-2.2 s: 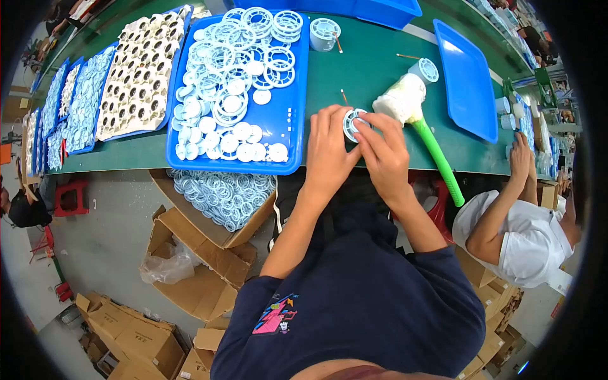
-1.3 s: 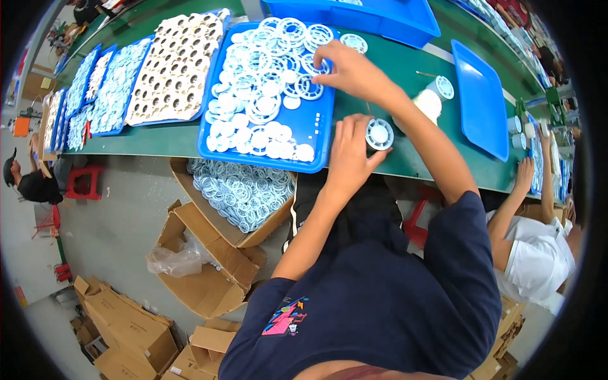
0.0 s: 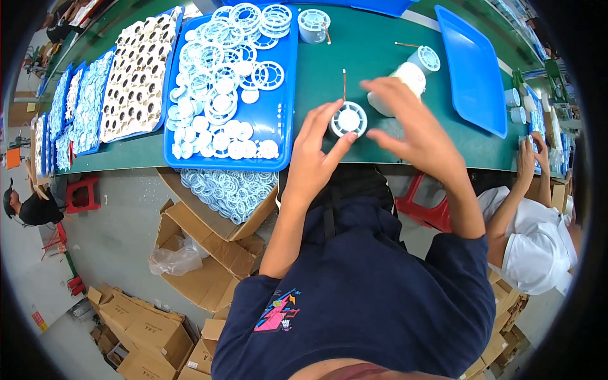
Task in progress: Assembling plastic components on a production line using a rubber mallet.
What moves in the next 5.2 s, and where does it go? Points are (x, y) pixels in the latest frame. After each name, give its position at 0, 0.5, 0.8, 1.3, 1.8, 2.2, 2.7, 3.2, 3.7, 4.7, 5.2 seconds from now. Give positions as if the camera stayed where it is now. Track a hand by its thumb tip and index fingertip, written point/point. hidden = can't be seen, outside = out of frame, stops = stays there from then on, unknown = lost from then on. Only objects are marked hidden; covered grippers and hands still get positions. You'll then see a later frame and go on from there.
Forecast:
mallet with green handle and wrapped white head: (407, 84) (432, 113) (424, 122) (408, 95) (389, 147) (414, 179) (420, 130) stops
light blue cylindrical housing with wire: (348, 122) (347, 121) (354, 121) (358, 126) (358, 125) (358, 125) (382, 41) stops
light blue cylindrical housing with wire: (313, 26) (313, 26) (313, 26) (313, 26) (313, 26) (313, 26) (313, 26) (313, 26) (317, 18) (343, 96) (346, 94)
light blue spoked plastic ring: (349, 120) (348, 118) (355, 119) (361, 124) (361, 123) (360, 123) (385, 38) stops
small white plastic disc: hidden hidden hidden hidden hidden hidden hidden (250, 74) (403, 57) (350, 90) (353, 93)
left hand: (354, 137)/(339, 104) (351, 136)/(336, 102) (358, 134)/(344, 100) (366, 144)/(331, 93) (360, 143)/(325, 95) (358, 141)/(339, 101) (382, 63)/(360, 30) (351, 124)/(331, 98) (349, 29)/(291, 15) (351, 115)/(321, 85) (355, 115)/(335, 87)
right hand: (376, 134)/(368, 92) (432, 128)/(424, 124) (431, 134)/(417, 134) (419, 108)/(416, 109) (398, 159)/(401, 116) (410, 185)/(418, 156) (422, 142)/(429, 116) (248, 79)/(240, 64) (397, 72)/(402, 53) (351, 105)/(352, 89) (329, 92)/(328, 72)

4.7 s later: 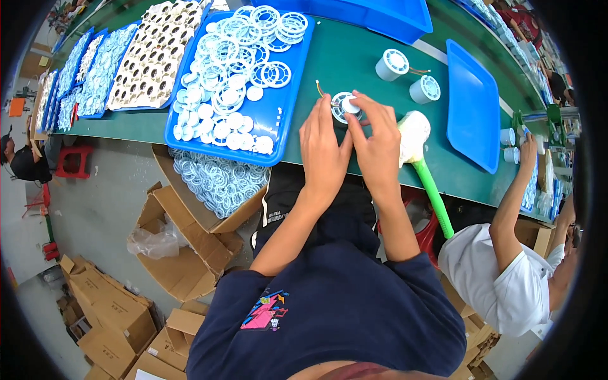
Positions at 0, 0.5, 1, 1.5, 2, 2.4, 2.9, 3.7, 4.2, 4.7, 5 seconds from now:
mallet with green handle and wrapped white head: (415, 150) (415, 150) (415, 150) (415, 150) (415, 150) (415, 150) (415, 150) (410, 113) (338, 83) (383, 164) (411, 125)
light blue cylindrical housing with wire: (343, 108) (347, 107) (348, 110) (349, 113) (348, 114) stops
light blue spoked plastic ring: (276, 74) (276, 74) (274, 76) (352, 112) stops
small white plastic disc: (351, 104) (352, 107) (353, 110) (353, 112) stops
left hand: (348, 128)/(325, 96) (352, 129)/(337, 99) (361, 131)/(340, 105) (353, 135)/(339, 100) (349, 134)/(337, 101) (352, 136)/(337, 96) (365, 134)/(343, 98) (360, 142)/(350, 101) (360, 138)/(323, 87) (357, 138)/(328, 90) (353, 136)/(341, 102)
right hand: (350, 118)/(353, 104) (331, 102)/(333, 83) (277, 88)/(274, 61) (356, 135)/(353, 97) (350, 133)/(351, 98) (354, 133)/(351, 98) (359, 136)/(360, 96) (434, 125)/(419, 120) (372, 105)/(382, 88) (401, 178)/(401, 171) (414, 142)/(415, 136)

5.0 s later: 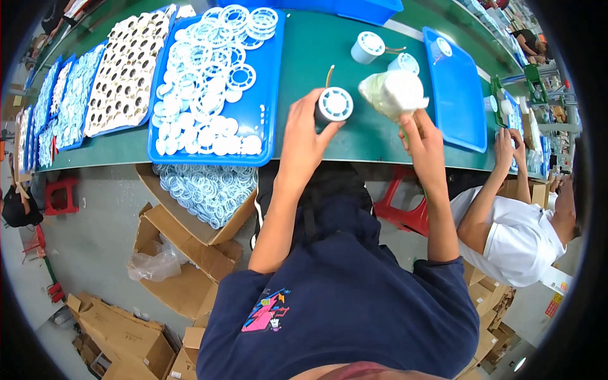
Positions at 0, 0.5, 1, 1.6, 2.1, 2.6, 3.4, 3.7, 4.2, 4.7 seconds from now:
light blue cylindrical housing with wire: (333, 105) (343, 45) (348, 29) stops
light blue cylindrical housing with wire: (405, 65) (405, 65) (386, 79) (358, 97) (333, 113) (327, 113) (328, 108) (330, 113) stops
light blue spoked plastic ring: (335, 104) (345, 42) (351, 24) stops
light blue spoked plastic ring: (241, 77) (241, 77) (241, 77) (241, 77) (241, 77) (241, 77) (327, 105) (330, 110) stops
small white plastic disc: (335, 104) (345, 42) (351, 24) stops
small white plastic disc: (233, 95) (233, 95) (233, 95) (289, 89) (337, 89) (329, 108) (334, 107) stops
left hand: (339, 123)/(322, 91) (369, 68)/(324, 27) (365, 102)/(335, 49) (340, 134)/(321, 104) (347, 127)/(327, 94) (339, 127)/(318, 93) (338, 129)/(307, 89) (337, 132)/(309, 92) stops
right hand: (400, 120)/(399, 114) (412, 104)/(422, 81) (383, 88)/(392, 60) (244, 100)/(232, 90) (342, 86)/(340, 85) (326, 91)/(326, 78) (333, 127)/(329, 87) (335, 131)/(332, 92) (333, 134)/(334, 99) (332, 129)/(333, 96)

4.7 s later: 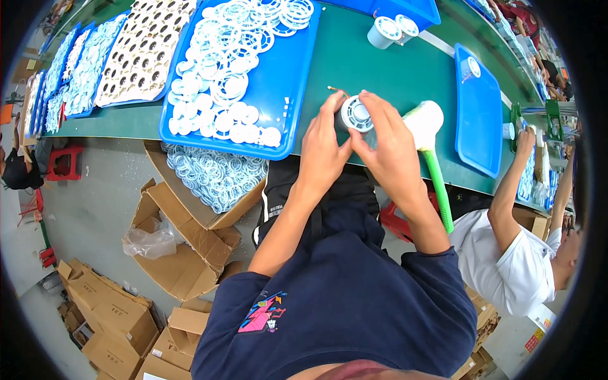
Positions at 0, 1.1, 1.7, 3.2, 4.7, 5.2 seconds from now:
mallet with green handle and wrapped white head: (426, 141) (426, 141) (423, 108) (419, 118) (436, 119) (436, 119)
light blue cylindrical housing with wire: (356, 115) (357, 116) (356, 116) (364, 120) (377, 21) (377, 21)
light blue cylindrical housing with wire: hidden hidden hidden hidden outside (358, 103)
light blue cylindrical housing with wire: hidden hidden hidden hidden outside (354, 72)
light blue spoked plastic ring: (359, 113) (358, 114) (357, 115) (366, 118) (381, 16) (381, 16)
small white plastic disc: (361, 113) (358, 114) (357, 114) (365, 118) (381, 16) (381, 16)
left hand: (356, 135)/(339, 92) (367, 133)/(345, 97) (366, 131)/(340, 92) (360, 139)/(349, 103) (371, 120)/(355, 88) (358, 121)/(346, 93)
right hand: (355, 132)/(361, 99) (398, 131)/(415, 101) (428, 118)/(418, 107) (417, 138)/(423, 124) outside (349, 101)/(333, 79)

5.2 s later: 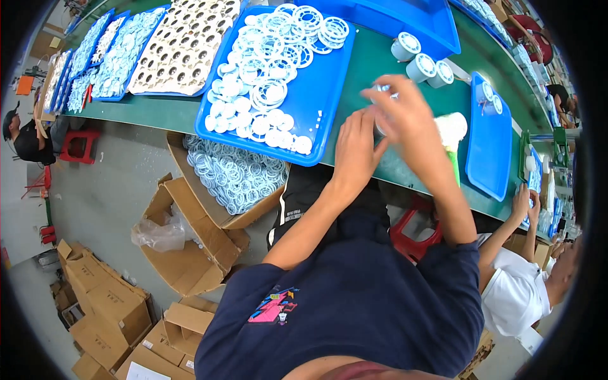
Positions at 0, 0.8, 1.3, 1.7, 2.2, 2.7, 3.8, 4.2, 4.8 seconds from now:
light blue cylindrical housing with wire: (384, 122) (383, 136) (381, 135) (382, 136) stops
light blue spoked plastic ring: hidden hidden hidden hidden (275, 73) (384, 110) (407, 153) (384, 140) (383, 139)
small white plastic disc: hidden (407, 143) (408, 144) (400, 142) (392, 141) (383, 139) (376, 144) (382, 142) (383, 140)
left hand: (381, 139)/(373, 112) (389, 154)/(384, 118) (386, 152)/(383, 115) (385, 147)/(383, 115) (389, 151)/(381, 117) (385, 153)/(380, 117) (378, 157)/(376, 117) stops
right hand: (378, 119)/(366, 98) (408, 155)/(410, 142) (399, 155)/(407, 145) (348, 129)/(343, 112) (280, 81)/(275, 66) (403, 121)/(401, 108) (399, 172)/(419, 138) (383, 162)/(386, 128) (384, 159)/(386, 125)

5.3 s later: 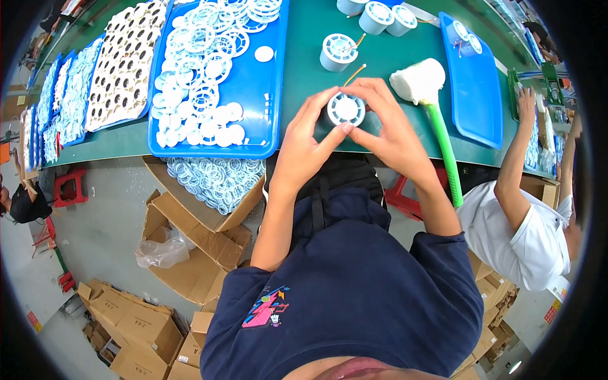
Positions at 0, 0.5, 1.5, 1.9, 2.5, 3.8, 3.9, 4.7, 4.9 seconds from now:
mallet with green handle and wrapped white head: (427, 96) (427, 96) (415, 122) (385, 162) (371, 76) (414, 105) (415, 105) (390, 102) (390, 102)
light blue cylindrical housing with wire: (346, 110) (346, 110) (344, 113) (343, 109) (346, 119) (327, 56) (330, 43) (333, 31) (333, 31)
light blue spoked plastic ring: (346, 108) (346, 109) (345, 112) (347, 106) (350, 116) (328, 52) (331, 40) (336, 26) (336, 26)
small white plastic disc: (347, 109) (346, 109) (345, 112) (347, 107) (350, 116) (328, 52) (331, 40) (336, 26) (336, 26)
left hand: (348, 127)/(335, 90) (348, 125)/(337, 91) (350, 128)/(338, 93) (346, 126)/(321, 74) (355, 130)/(311, 73) (337, 71)/(307, 48) (340, 58)/(308, 39) (349, 110)/(335, 88) (353, 111)/(341, 91)
right hand: (350, 131)/(345, 92) (352, 133)/(347, 94) (416, 142)/(411, 135) (394, 175)/(395, 131) (383, 99)/(381, 65) (418, 124)/(429, 105) (420, 124)/(431, 107) outside outside

